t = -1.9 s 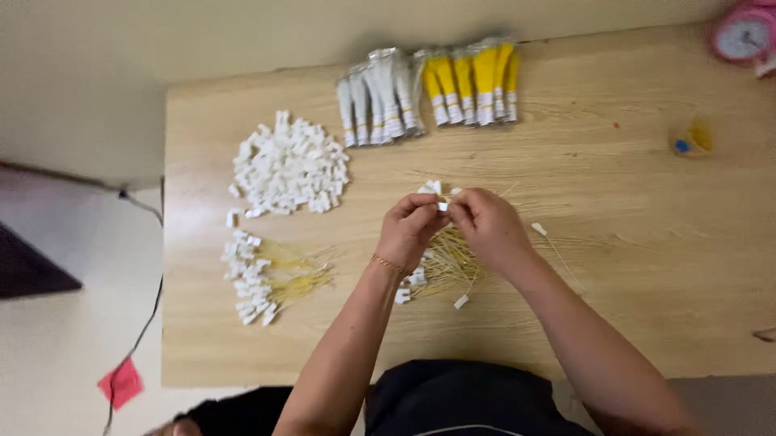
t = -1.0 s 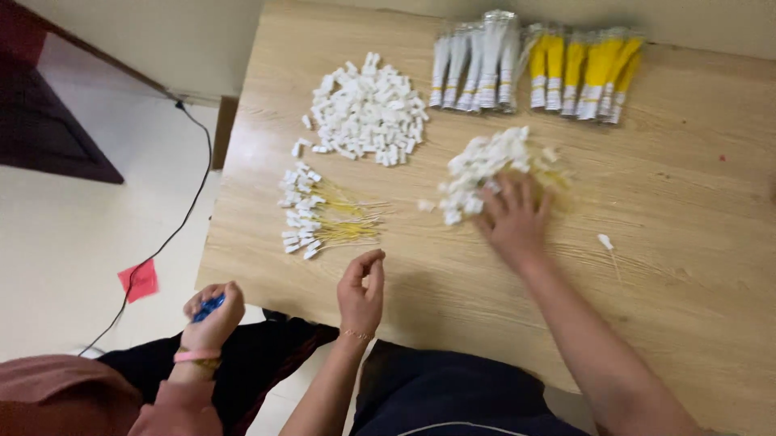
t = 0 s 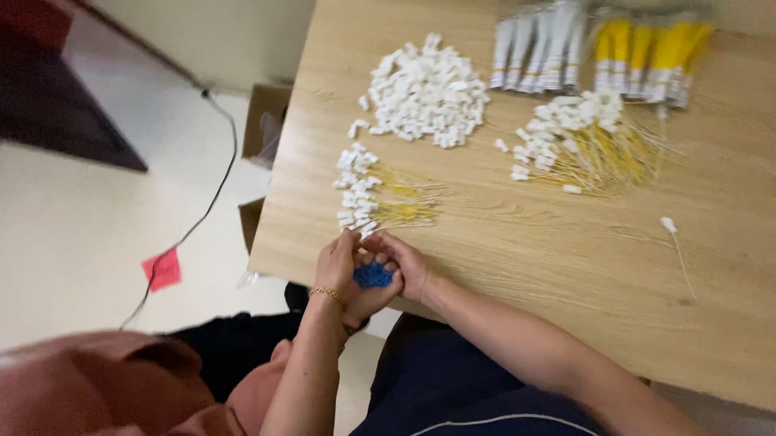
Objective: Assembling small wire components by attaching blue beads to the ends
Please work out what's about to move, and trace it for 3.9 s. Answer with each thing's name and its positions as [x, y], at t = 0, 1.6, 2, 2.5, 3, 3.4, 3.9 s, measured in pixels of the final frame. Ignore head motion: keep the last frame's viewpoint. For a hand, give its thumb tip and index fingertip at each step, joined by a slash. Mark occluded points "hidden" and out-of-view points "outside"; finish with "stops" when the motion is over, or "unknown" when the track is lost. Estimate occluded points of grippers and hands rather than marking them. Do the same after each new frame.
heap of small blue beads: [372, 276] [555, 216] [592, 215] [597, 226] [586, 233] stops
left hand: [351, 228]/[358, 236] [542, 219]/[553, 211] [599, 206]/[604, 210] [594, 199]/[626, 192] [511, 168]/[500, 156] [518, 205]/[518, 199] [559, 295]/[554, 245]
right hand: [376, 230]/[362, 238] [599, 202]/[589, 197] [628, 206]/[617, 200] [653, 226]/[655, 211] [528, 303]/[569, 275] [591, 242]/[647, 224] [582, 260]/[635, 240]

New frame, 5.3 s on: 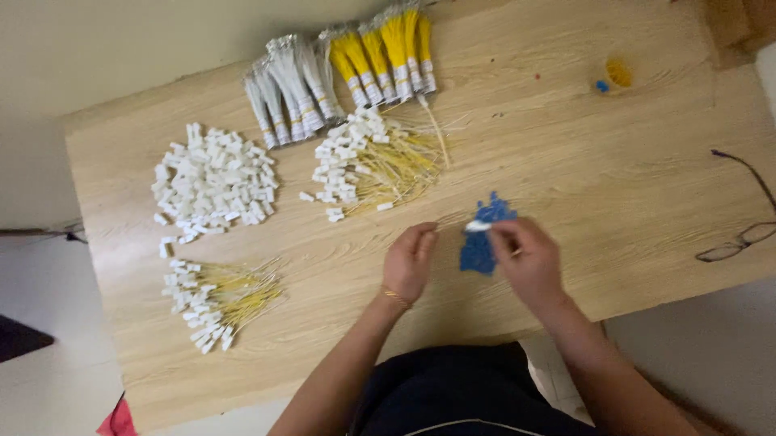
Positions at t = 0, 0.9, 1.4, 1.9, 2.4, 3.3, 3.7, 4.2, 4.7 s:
wire with white connector: [477, 226] [346, 266] [360, 238] [364, 229] [363, 240] [366, 243] [371, 243] stops
small blue bead: hidden hidden hidden [376, 228] [377, 236] [379, 239] [376, 246] [372, 244] [366, 243]
left hand: [433, 239]/[439, 229] [345, 272]/[344, 261] [347, 245]/[351, 232] [353, 237]/[355, 225] [350, 249]/[353, 235] [355, 254]/[355, 241] [361, 256]/[361, 242] [370, 257]/[368, 244] [365, 251]/[364, 239]
right hand: [491, 234]/[492, 228] [472, 204]/[482, 202] [432, 206]/[437, 202] [375, 229]/[374, 221] [379, 238]/[371, 229] [383, 241]/[376, 233] [379, 249]/[378, 240] [376, 245]/[373, 236] [371, 247]/[368, 236]

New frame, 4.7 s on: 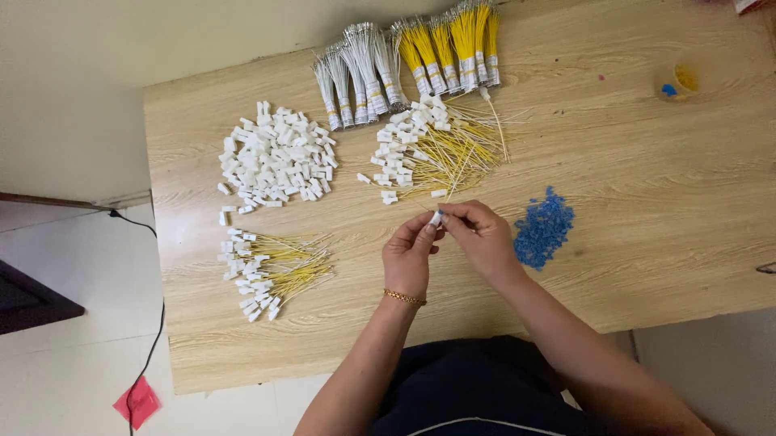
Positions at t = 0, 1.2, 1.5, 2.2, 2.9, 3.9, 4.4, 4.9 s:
heap of small blue beads: [542, 229] [542, 229] [542, 229] [545, 214] [566, 141] stops
wire with white connector: [436, 218] [414, 247] stops
wire with white connector: [484, 93] [488, 88] [444, 168] [410, 229] [430, 228] [432, 207] stops
left hand: [432, 226]/[431, 215] [412, 217]/[410, 212] [438, 169]/[435, 160] [400, 231]/[407, 226] [424, 232]/[427, 225] [428, 216]/[427, 202] stops
right hand: [445, 218]/[443, 207] [500, 102]/[504, 104] [476, 174]/[483, 176] [509, 233]/[557, 202] [518, 165]/[520, 163] [458, 200]/[463, 198] [445, 199]/[444, 196] [451, 200]/[447, 195]

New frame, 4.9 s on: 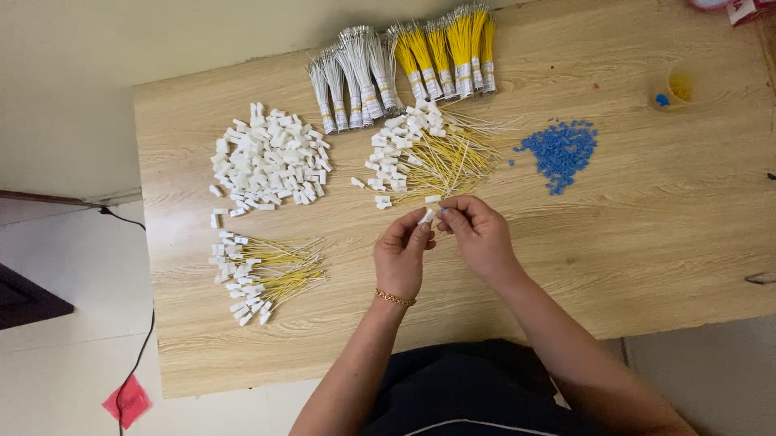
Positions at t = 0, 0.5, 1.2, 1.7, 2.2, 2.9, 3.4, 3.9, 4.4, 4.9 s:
wire with white connector: [427, 217] [434, 220] [428, 237] [405, 239] stops
wire with white connector: hidden hidden [384, 204] [384, 204] [388, 207] [387, 208] [413, 212] [418, 214] [423, 215] [428, 214]
small blue bead: [439, 213] [439, 213] [430, 237] hidden hidden hidden hidden hidden hidden hidden
left hand: [427, 226]/[424, 212] [431, 227]/[429, 212] [425, 242]/[426, 235] [383, 213]/[380, 200] [389, 216]/[386, 209] [381, 213]/[384, 205] [406, 219]/[409, 210] [413, 220]/[412, 212] [419, 222]/[416, 212] [426, 224]/[424, 214]
right hand: [446, 211]/[442, 206] [441, 214]/[440, 209] [464, 229]/[463, 225] [507, 165]/[517, 160] [476, 200]/[478, 195] [433, 217]/[429, 210] [435, 211]/[425, 203] [438, 209]/[429, 205] stops

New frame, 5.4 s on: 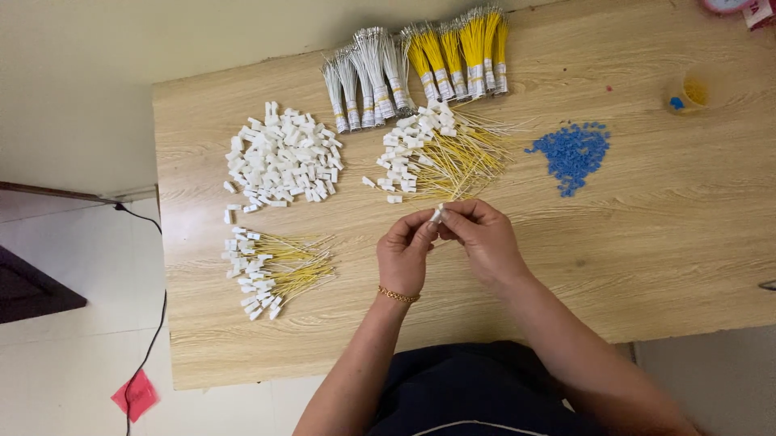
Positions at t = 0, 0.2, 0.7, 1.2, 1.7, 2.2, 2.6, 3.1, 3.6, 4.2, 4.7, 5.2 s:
wire with white connector: [438, 214] [437, 215] [435, 224] hidden hidden hidden hidden hidden hidden hidden hidden [420, 266]
wire with white connector: [444, 202] [444, 202] [444, 202] [444, 202] [446, 201] [417, 209] [433, 215] [435, 215] [442, 221] [446, 221] [444, 220] [409, 236]
left hand: [434, 223]/[432, 213] [433, 224]/[431, 213] [432, 228]/[432, 220] [433, 224]/[428, 216] [448, 207]/[445, 197] [411, 211]/[413, 206] [431, 225]/[429, 212] [435, 224]/[433, 213] [441, 230]/[437, 217] [446, 230]/[443, 217] [441, 227]/[442, 219] [397, 236]/[395, 226]
right hand: [438, 213]/[442, 207] [439, 215]/[441, 207] [440, 235]/[436, 222] [554, 211]/[562, 205] [558, 193]/[567, 195] [519, 197]/[518, 192] [464, 215]/[455, 208] [467, 212]/[460, 207] [454, 213]/[453, 210] [457, 214]/[451, 210] [454, 223]/[447, 212] [522, 160]/[530, 153]

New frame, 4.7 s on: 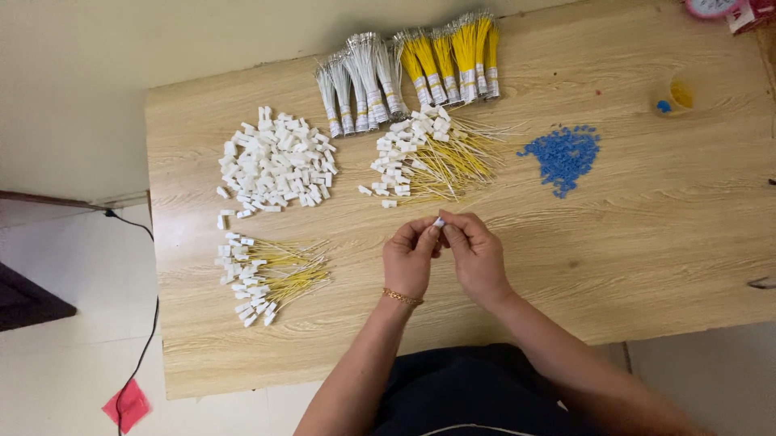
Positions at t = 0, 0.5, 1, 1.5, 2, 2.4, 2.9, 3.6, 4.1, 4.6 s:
wire with white connector: [439, 223] [404, 238] stops
wire with white connector: [365, 190] [365, 190] [362, 196] [375, 195] [427, 213] [441, 220] [445, 223] [440, 221] [410, 246] hidden
small blue bead: hidden hidden hidden hidden [462, 209] hidden hidden [443, 222] hidden hidden
left hand: [436, 229]/[437, 222] [393, 239]/[391, 229] [365, 201]/[364, 192] [373, 196]/[372, 187] [426, 220]/[422, 206] [443, 227]/[436, 211] [444, 233]/[439, 218] [435, 229]/[434, 218] [410, 251]/[411, 244] [391, 219]/[387, 206]
right hand: [449, 226]/[442, 214] [515, 162]/[522, 155] [526, 164]/[528, 167] [497, 194]/[498, 184] [468, 209]/[461, 201] [460, 211]/[462, 204] [449, 218]/[454, 210] [447, 229]/[443, 218] [536, 169]/[536, 168] [537, 153]/[539, 168]

